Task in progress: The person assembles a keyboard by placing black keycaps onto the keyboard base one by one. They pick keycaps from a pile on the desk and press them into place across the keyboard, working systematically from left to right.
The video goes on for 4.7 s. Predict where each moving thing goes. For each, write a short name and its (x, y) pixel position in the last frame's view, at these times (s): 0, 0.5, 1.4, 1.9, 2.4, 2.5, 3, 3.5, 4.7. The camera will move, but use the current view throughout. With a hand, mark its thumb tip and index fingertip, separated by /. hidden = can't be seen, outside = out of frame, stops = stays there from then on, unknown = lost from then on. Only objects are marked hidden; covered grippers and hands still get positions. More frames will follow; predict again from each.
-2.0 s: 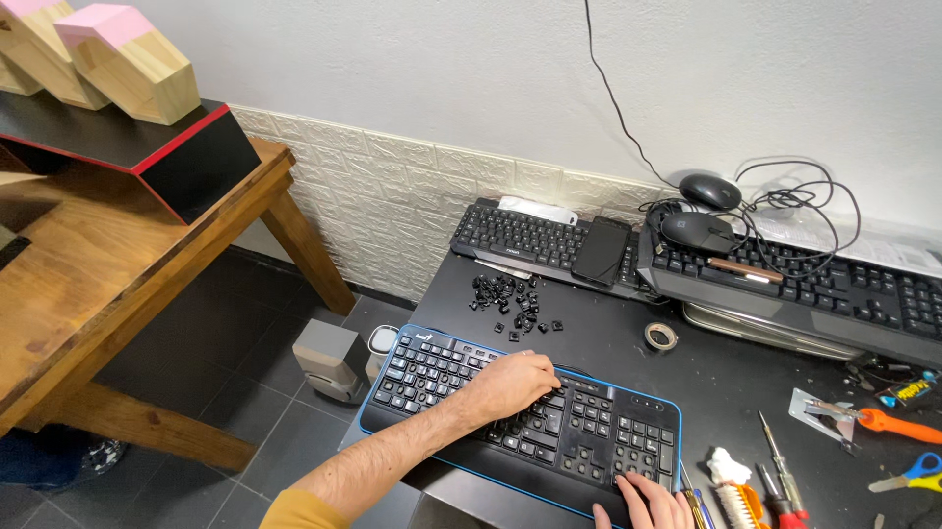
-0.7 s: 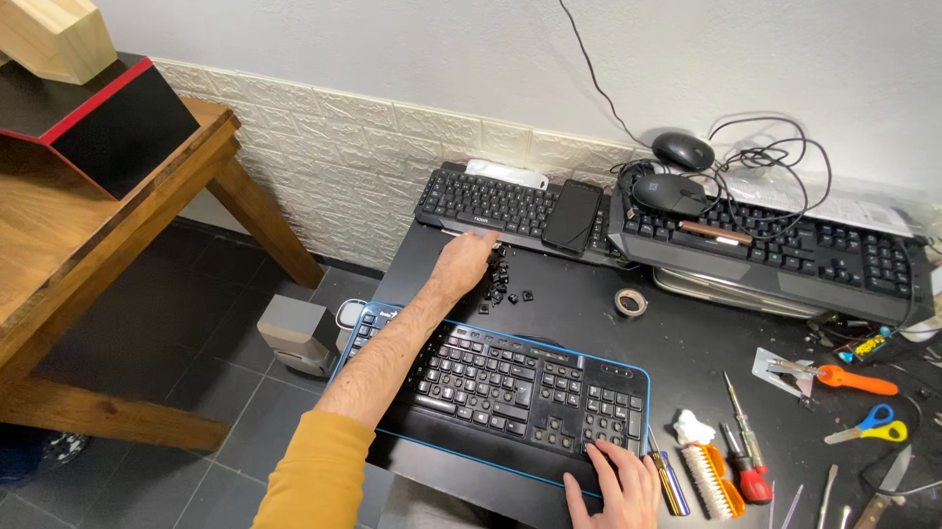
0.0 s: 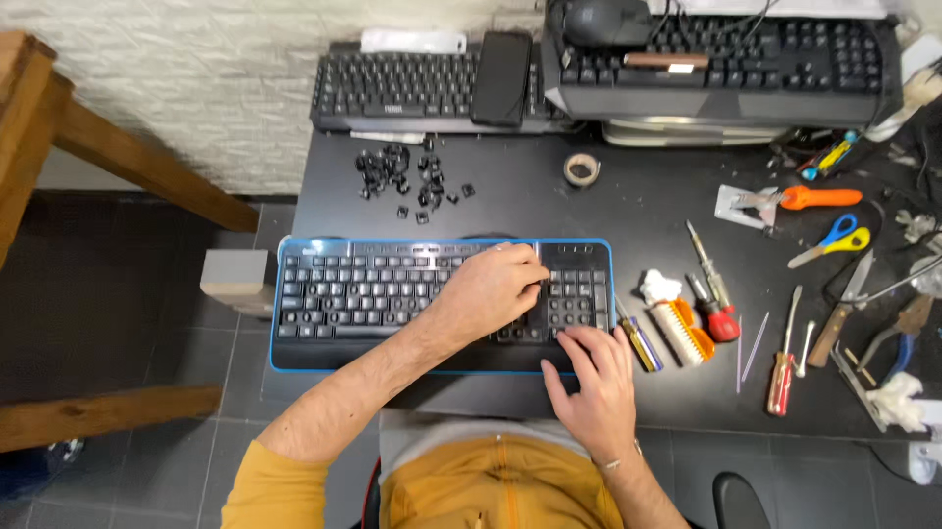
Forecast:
black keycap: (546, 278) (570, 299) (565, 306) (566, 301) (563, 302) (563, 303) (561, 305) (557, 297) (557, 297)
left hand: (536, 282)/(545, 280) (555, 314)/(563, 302) (558, 315)/(557, 315) (560, 321)/(555, 322) (554, 317)/(551, 319) (557, 320)/(553, 321) (545, 317)/(545, 319) (485, 273)/(489, 265) (373, 189)/(379, 180)

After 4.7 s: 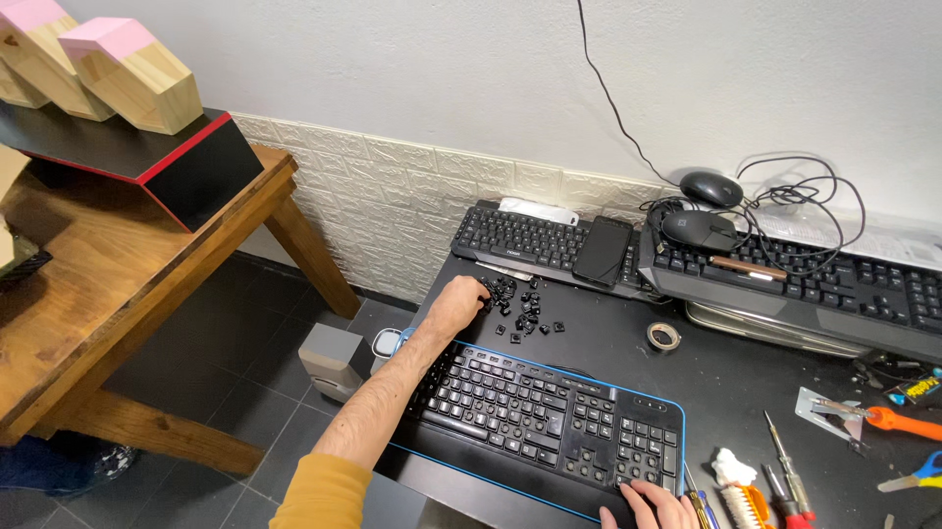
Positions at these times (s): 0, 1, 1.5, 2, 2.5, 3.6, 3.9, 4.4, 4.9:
black keycap: (484, 300) (406, 378) (418, 399) (423, 401) (430, 402) hidden hidden hidden hidden
left hand: (481, 304)/(487, 298) (406, 385)/(414, 373) (414, 406)/(424, 398) (418, 410)/(428, 401) (427, 409)/(418, 417) (416, 343)/(420, 342) (434, 320)/(455, 309) (492, 302)/(487, 303) (494, 312)/(489, 311)

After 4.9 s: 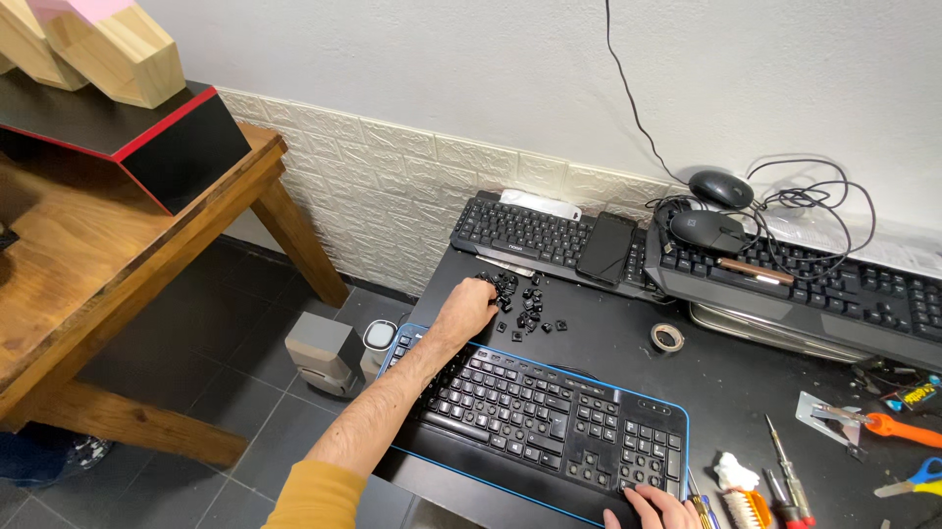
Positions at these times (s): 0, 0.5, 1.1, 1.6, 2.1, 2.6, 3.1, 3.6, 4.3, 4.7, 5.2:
black keycap: (493, 301) (496, 299) (446, 344) (427, 380) (440, 383) (443, 385) (440, 380) (441, 380) hidden hidden hidden
left hand: (495, 308)/(490, 307) (498, 303)/(501, 294) (449, 353)/(450, 325) (425, 388)/(434, 369) (441, 390)/(445, 382) (445, 387)/(446, 384) (439, 385)/(444, 351) (438, 381)/(439, 372) (380, 402)/(373, 383) (389, 403)/(380, 379) (378, 352)/(376, 332)

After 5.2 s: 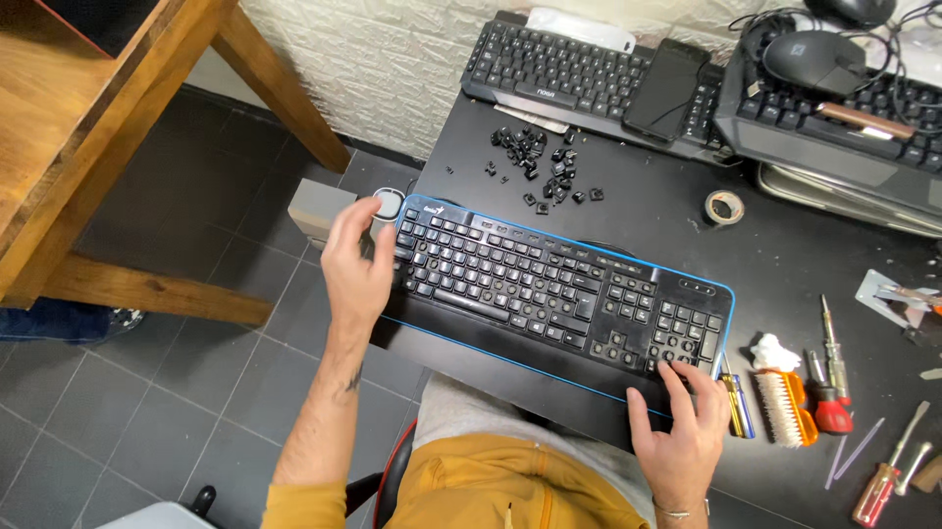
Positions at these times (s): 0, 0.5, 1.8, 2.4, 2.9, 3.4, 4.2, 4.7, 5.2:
black keycap: hidden hidden (499, 279) (505, 326) (532, 315) (531, 314) (528, 307) stops
left hand: (384, 228)/(380, 203) (490, 140)/(497, 109) (500, 286)/(504, 272) (504, 337)/(508, 311) (529, 319)/(537, 304) (531, 317)/(531, 312) (529, 313)/(548, 273) (527, 315)/(525, 305) (529, 315)/(532, 293)

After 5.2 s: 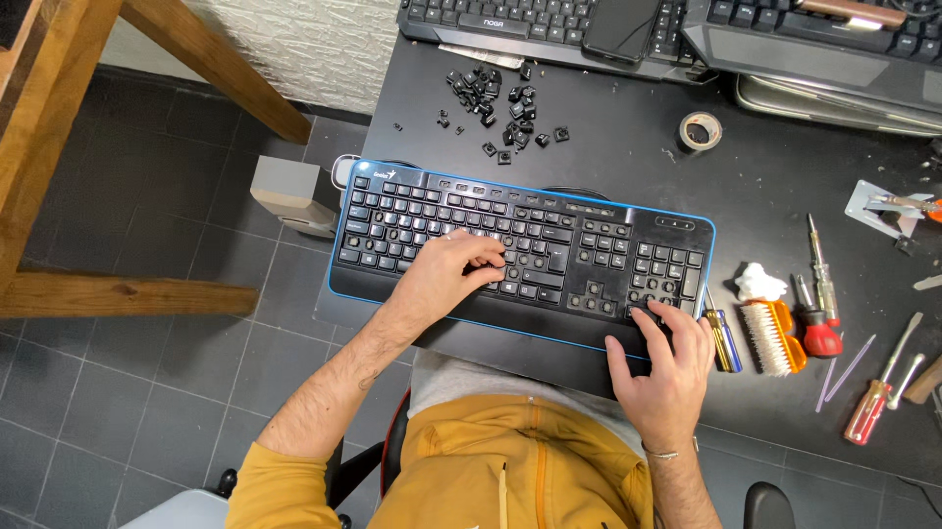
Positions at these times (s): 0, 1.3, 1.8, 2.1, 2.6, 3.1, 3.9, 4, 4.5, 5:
black keycap: hidden hidden hidden hidden hidden hidden (511, 125) (508, 127) (491, 165) (455, 267)
left hand: (502, 277)/(502, 253) (490, 254)/(492, 245) (501, 275)/(497, 263) (500, 273)/(493, 265) (500, 273)/(494, 261) (503, 155)/(508, 139) (496, 127)/(513, 123) (499, 124)/(512, 123) (476, 170)/(506, 153) (459, 271)/(457, 255)

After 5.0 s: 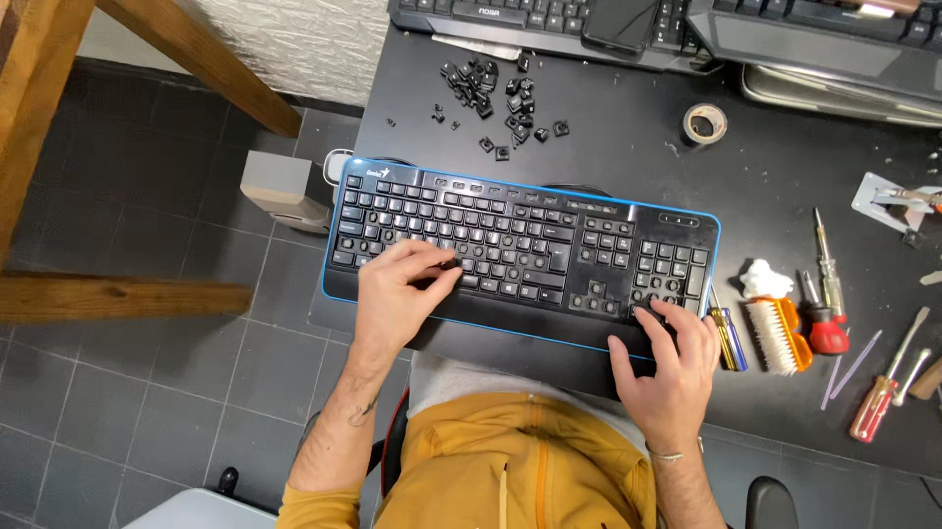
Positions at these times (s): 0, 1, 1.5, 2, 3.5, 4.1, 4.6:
black keycap: (453, 264) (512, 239) (511, 238) (509, 238) hidden hidden hidden
left hand: (457, 269)/(455, 253) (513, 243)/(515, 233) (508, 234)/(502, 237) (514, 240)/(509, 253) (449, 171)/(465, 161) (494, 118)/(505, 95) (482, 109)/(500, 102)

